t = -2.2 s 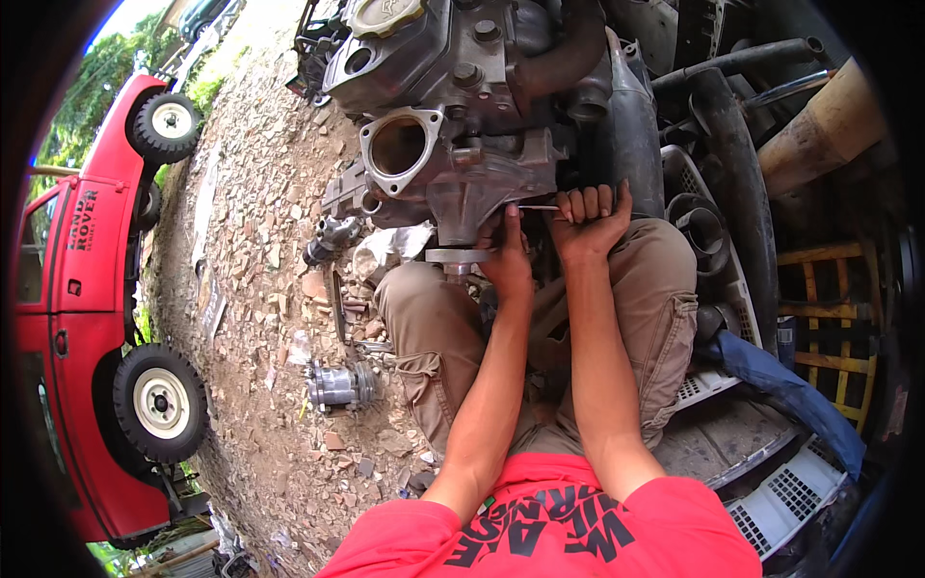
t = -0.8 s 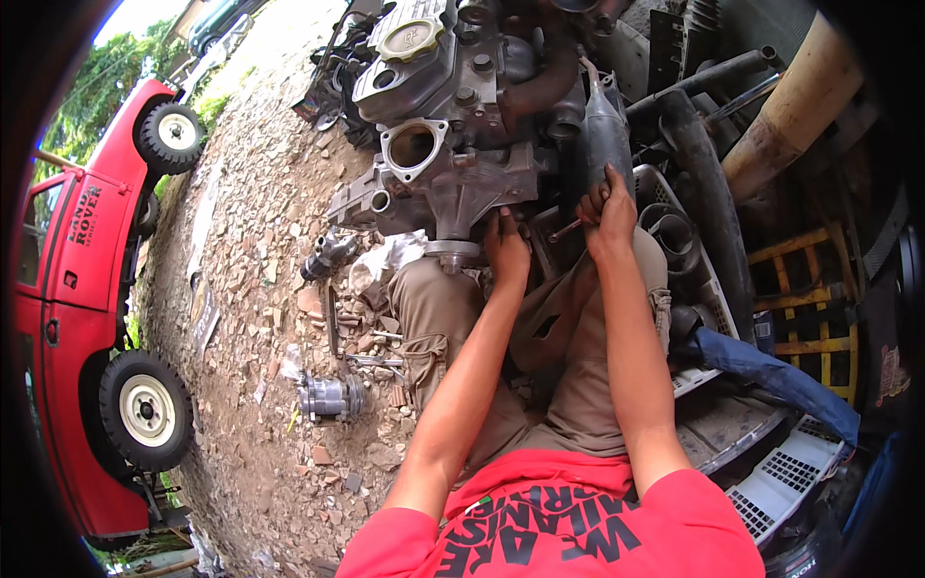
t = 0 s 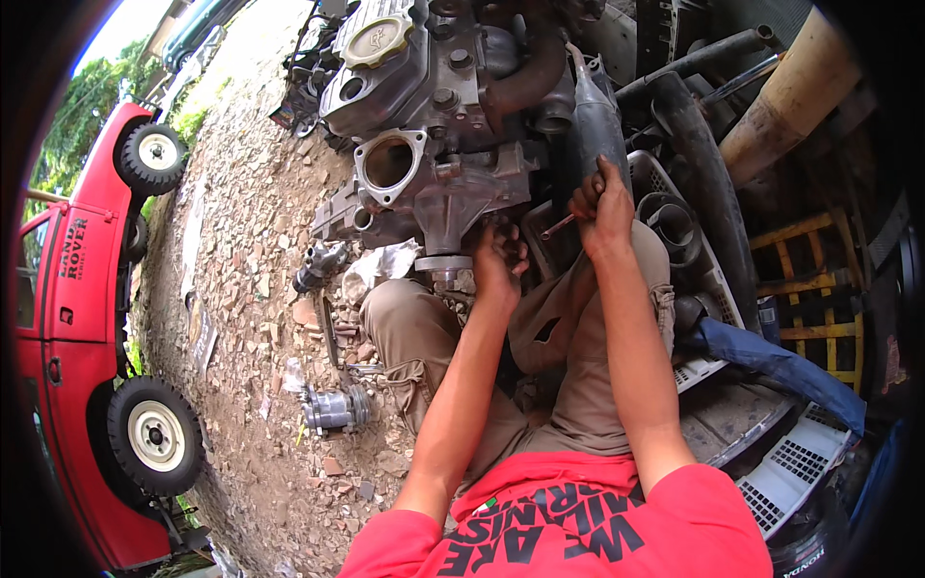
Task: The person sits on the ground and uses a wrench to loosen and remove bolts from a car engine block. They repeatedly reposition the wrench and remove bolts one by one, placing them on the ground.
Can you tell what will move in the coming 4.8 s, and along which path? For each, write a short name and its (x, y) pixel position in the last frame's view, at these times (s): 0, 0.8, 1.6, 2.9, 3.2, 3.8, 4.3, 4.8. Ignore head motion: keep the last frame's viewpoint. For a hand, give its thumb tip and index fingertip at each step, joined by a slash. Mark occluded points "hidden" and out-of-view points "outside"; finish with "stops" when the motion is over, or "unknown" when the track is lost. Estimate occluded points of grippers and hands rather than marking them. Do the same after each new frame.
silver combination wrench: (574, 215) (565, 218) (426, 343) (332, 371) (328, 387) (328, 391) (378, 352) (443, 297)
long metal bolt: hidden (521, 245) (417, 358) (411, 358) (410, 372) (407, 373) hidden hidden
left hand: (486, 219)/(502, 223) (505, 253)/(522, 267) (416, 357)/(429, 361) (327, 384)/(319, 377) (326, 391)/(321, 386) (319, 386)/(313, 379) (382, 370)/(370, 351) (435, 308)/(439, 288)
right hand: (603, 158)/(602, 187) (592, 157)/(592, 188) (419, 350)/(438, 340) (405, 347)/(416, 336) (411, 373)/(421, 366) (408, 377)/(418, 374) (378, 346)/(392, 358) (454, 286)/(448, 300)

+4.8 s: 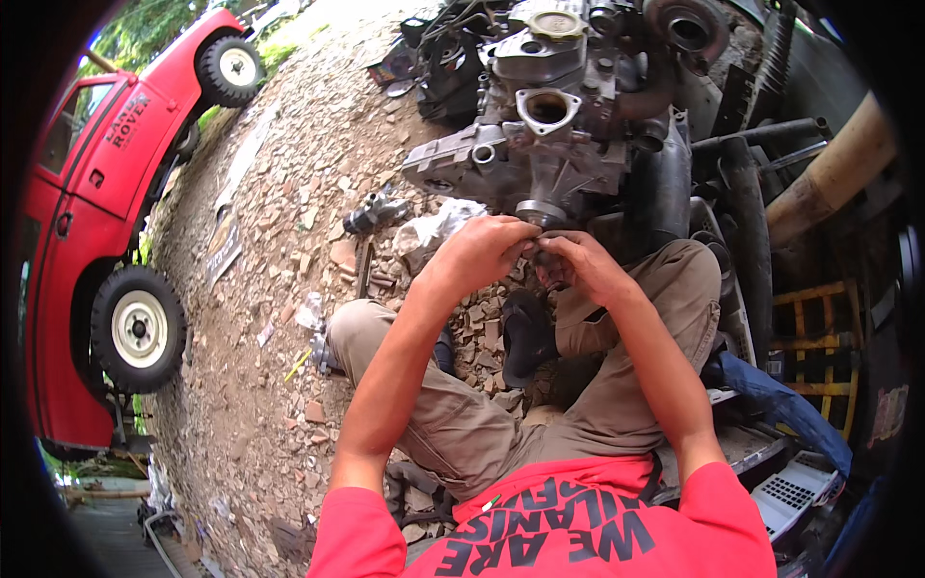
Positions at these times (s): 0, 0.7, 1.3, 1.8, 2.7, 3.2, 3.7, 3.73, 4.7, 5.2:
silver combination wrench: (536, 241) (624, 203) (627, 205) (626, 203) (640, 203) stops
left hand: (530, 246)/(539, 230) (592, 188)/(589, 178) (584, 189)/(564, 177) (590, 193)/(561, 168) (593, 190)/(560, 167) (591, 189)/(560, 163) (591, 188)/(558, 162) (592, 188)/(558, 161) (575, 186)/(559, 177) (565, 189)/(559, 183)
right hand: (548, 236)/(535, 250) (633, 205)/(641, 217) (641, 207)/(648, 222) (637, 204)/(647, 220) (687, 182)/(659, 202) (732, 211)/(695, 189) (734, 201)/(697, 200) (733, 200)/(697, 199) (724, 199)/(693, 179) (725, 199)/(687, 171)

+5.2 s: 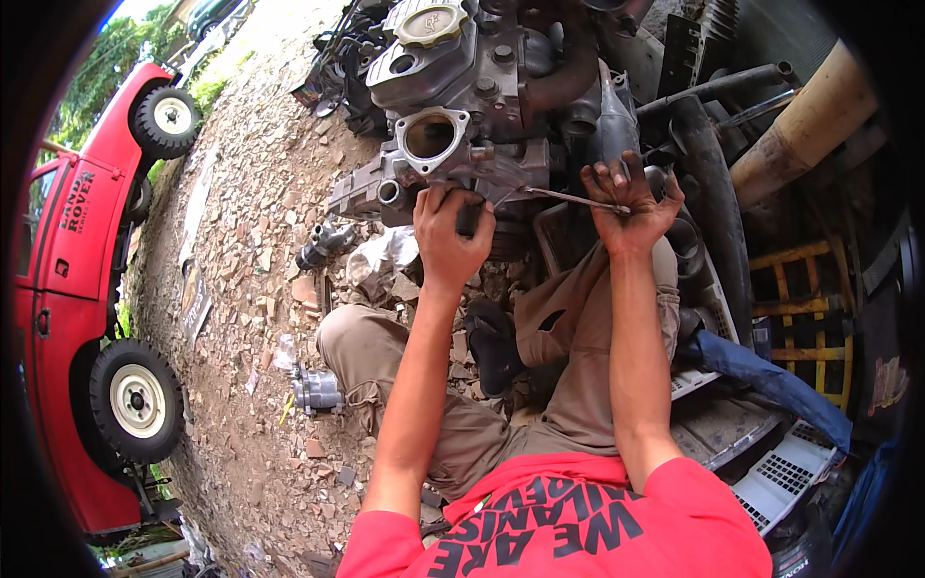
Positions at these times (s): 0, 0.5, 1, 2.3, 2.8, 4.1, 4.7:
silver combination wrench: (577, 199) (573, 196) (574, 195) (543, 230) (556, 217) (578, 221) (578, 224)
left hand: (485, 207)/(476, 202) (481, 217)/(476, 205) (480, 208)/(480, 201) (490, 202)/(495, 221) (493, 216)/(499, 208) (517, 233)/(523, 218) (517, 228)/(525, 229)
right hand: (676, 177)/(626, 155) (675, 173)/(622, 173) (648, 146)/(592, 162) (578, 221)/(560, 222) (578, 225)/(573, 214) (603, 215)/(607, 209) (653, 200)/(601, 201)

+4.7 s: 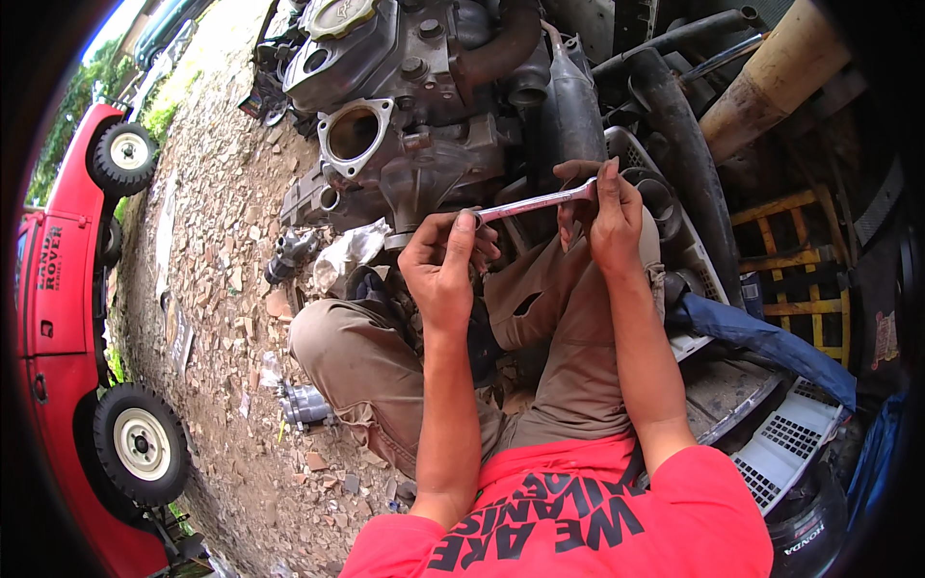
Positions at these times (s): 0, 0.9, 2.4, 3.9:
silver combination wrench: (535, 202) (529, 176) (540, 168) (525, 174)
left hand: (466, 217)/(476, 216) (474, 192)/(484, 188) (493, 175)/(494, 184) (484, 180)/(486, 185)
right hand: (617, 164)/(559, 173) (570, 163)/(557, 165) (577, 148)/(580, 146) (557, 159)/(543, 169)

